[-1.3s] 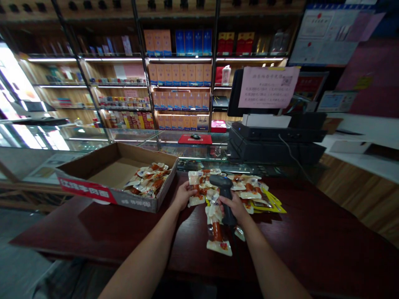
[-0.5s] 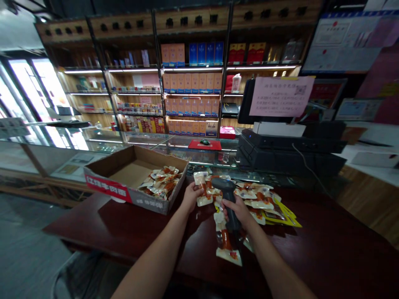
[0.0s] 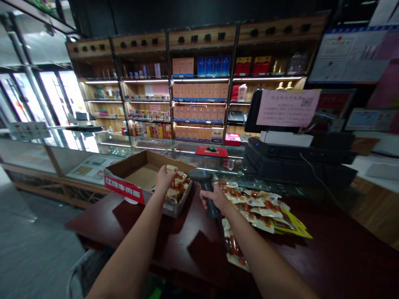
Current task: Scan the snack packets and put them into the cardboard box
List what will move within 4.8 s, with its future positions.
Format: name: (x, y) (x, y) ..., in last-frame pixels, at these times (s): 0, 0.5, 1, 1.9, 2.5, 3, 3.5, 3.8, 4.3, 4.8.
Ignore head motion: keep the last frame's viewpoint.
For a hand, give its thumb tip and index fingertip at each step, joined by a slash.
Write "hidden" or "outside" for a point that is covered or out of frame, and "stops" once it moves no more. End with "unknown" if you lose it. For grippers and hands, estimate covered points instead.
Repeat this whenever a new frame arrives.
black handheld barcode scanner: (206, 188) (225, 195) (255, 205) (247, 209) (246, 209) (239, 203) (212, 188) (226, 193) (253, 207) (251, 205)
cream and orange snack packet: (171, 176) (177, 183) hidden hidden hidden hidden hidden hidden hidden hidden
cream and orange snack packet: hidden hidden (232, 191) (210, 185) (211, 186) (209, 180) (186, 182) (171, 183) stops
cream and orange snack packet: hidden hidden hidden hidden hidden hidden hidden (215, 190) (215, 190) (208, 185)
left hand: (176, 173)/(171, 166) (203, 180)/(200, 174) (225, 179)/(226, 182) (212, 190)/(208, 188) (213, 189)/(209, 189) (210, 185)/(206, 182) unknown
right hand: (200, 192)/(202, 189) (219, 198)/(222, 200) (248, 205)/(250, 207) (241, 210)/(243, 211) (240, 211)/(242, 212) (232, 203)/(235, 205) (205, 189)/(208, 185) (218, 192)/(221, 191) (246, 203)/(248, 206) (244, 206)/(246, 208)

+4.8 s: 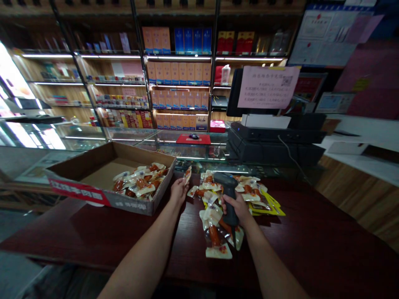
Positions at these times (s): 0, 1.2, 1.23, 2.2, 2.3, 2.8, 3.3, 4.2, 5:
black handheld barcode scanner: (229, 194) (228, 195) (228, 195) (195, 181) (190, 182) (222, 189) (230, 195) (216, 190) (220, 190)
cream and orange snack packet: (188, 176) (192, 177) (192, 177) (148, 163) (142, 172) (143, 175) (143, 175) hidden hidden
cream and orange snack packet: hidden hidden hidden hidden hidden (204, 190) (208, 191) hidden (188, 183)
left hand: (187, 181)/(185, 180) (192, 183)/(187, 189) (192, 184)/(187, 189) (152, 166)/(150, 166) (146, 169)/(146, 164) (198, 186)/(196, 192) (207, 193)/(196, 193) unknown
right hand: (222, 196)/(225, 197) (221, 197)/(223, 197) (221, 197)/(223, 197) (186, 185)/(191, 182) (181, 185)/(187, 180) (213, 189)/(217, 190) (224, 195)/(226, 197) (207, 190)/(208, 189) (213, 191)/(213, 189)

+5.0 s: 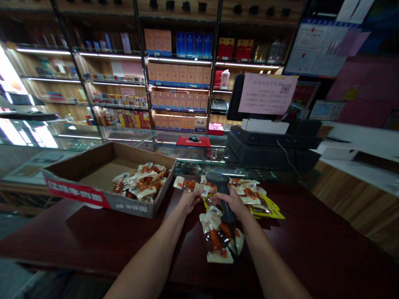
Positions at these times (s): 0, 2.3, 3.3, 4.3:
black handheld barcode scanner: (223, 193) (212, 193) (239, 201) (235, 201)
cream and orange snack packet: (190, 185) (162, 173) (143, 181) (143, 181)
cream and orange snack packet: hidden hidden (210, 181) (199, 179)
left hand: (204, 191)/(200, 189) (175, 172)/(171, 170) (210, 186)/(205, 192) (199, 185)/(194, 182)
right hand: (217, 194)/(216, 192) (206, 198)/(207, 198) (234, 199)/(232, 201) (229, 203)/(231, 203)

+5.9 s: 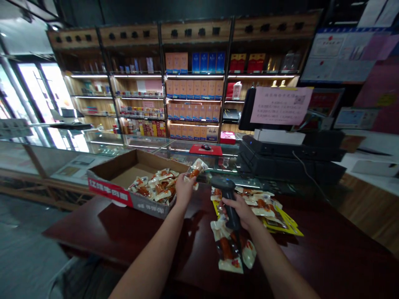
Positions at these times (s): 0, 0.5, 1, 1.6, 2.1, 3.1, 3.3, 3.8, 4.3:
black handheld barcode scanner: (228, 197) (214, 194) (251, 206) (252, 209) (240, 212) (237, 213) (237, 213) (229, 205) (203, 195)
cream and orange snack packet: (195, 172) (172, 177) (168, 180) (168, 180) hidden hidden hidden hidden hidden
cream and orange snack packet: (243, 243) (241, 241) (239, 239) (232, 218) (220, 193) (220, 192) (220, 190) (191, 172) (154, 180)
left hand: (194, 177)/(190, 175) (182, 178)/(180, 174) (228, 223)/(221, 220) (223, 202)/(215, 204) (211, 188)/(209, 189) (211, 189)/(211, 191) (210, 188)/(209, 192) (179, 174)/(180, 175) (153, 173)/(154, 171)
right hand: (221, 198)/(223, 198) (206, 195)/(208, 192) (241, 201)/(245, 205) (247, 209)/(246, 209) (237, 216)/(235, 215) (231, 216)/(232, 220) (231, 216)/(232, 220) (223, 209)/(224, 211) (196, 199)/(198, 193)

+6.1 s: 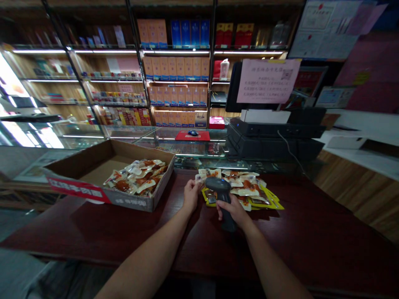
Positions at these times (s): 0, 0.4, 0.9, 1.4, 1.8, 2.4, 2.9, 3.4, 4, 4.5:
black handheld barcode scanner: (223, 199) (222, 198) (194, 178) (177, 169) (217, 177) (226, 179) (218, 184) (219, 183) (207, 177) (176, 169)
cream and orange snack packet: (208, 175) (208, 176) (176, 156) (143, 162) (142, 170) hidden hidden hidden hidden hidden
cream and orange snack packet: hidden hidden hidden hidden (203, 176) (199, 169) (194, 175) (195, 174) (184, 167) hidden
left hand: (201, 182)/(196, 187) (200, 184)/(196, 187) (167, 164)/(165, 169) (150, 160)/(145, 156) (198, 173)/(196, 174) (204, 175)/(198, 170) (197, 178)/(193, 175) (198, 179)/(195, 176) (187, 167)/(185, 166) unknown
right hand: (217, 201)/(218, 200) (216, 200)/(218, 201) (187, 182)/(190, 177) (169, 175)/(173, 170) (208, 175)/(212, 174) (217, 179)/(220, 183) (211, 185)/(215, 185) (212, 184)/(214, 186) (199, 177)/(202, 178) (167, 172)/(171, 169)

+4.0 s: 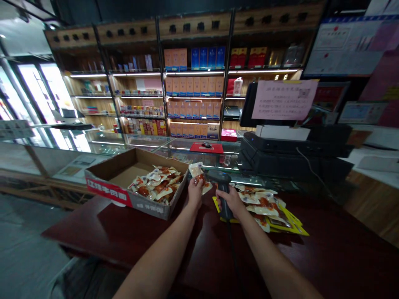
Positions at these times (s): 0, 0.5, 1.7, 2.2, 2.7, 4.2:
black handheld barcode scanner: (223, 190) (194, 179) (249, 193) (247, 194) (243, 196) (230, 194)
cream and orange snack packet: (199, 178) hidden (166, 172) stops
cream and orange snack packet: hidden hidden (232, 189) (229, 189) (217, 182) (208, 183)
right hand: (216, 189)/(218, 191) (187, 182)/(189, 178) (241, 191)/(244, 195) (239, 192)/(243, 195) (235, 194)/(238, 194) (222, 192)/(225, 192)

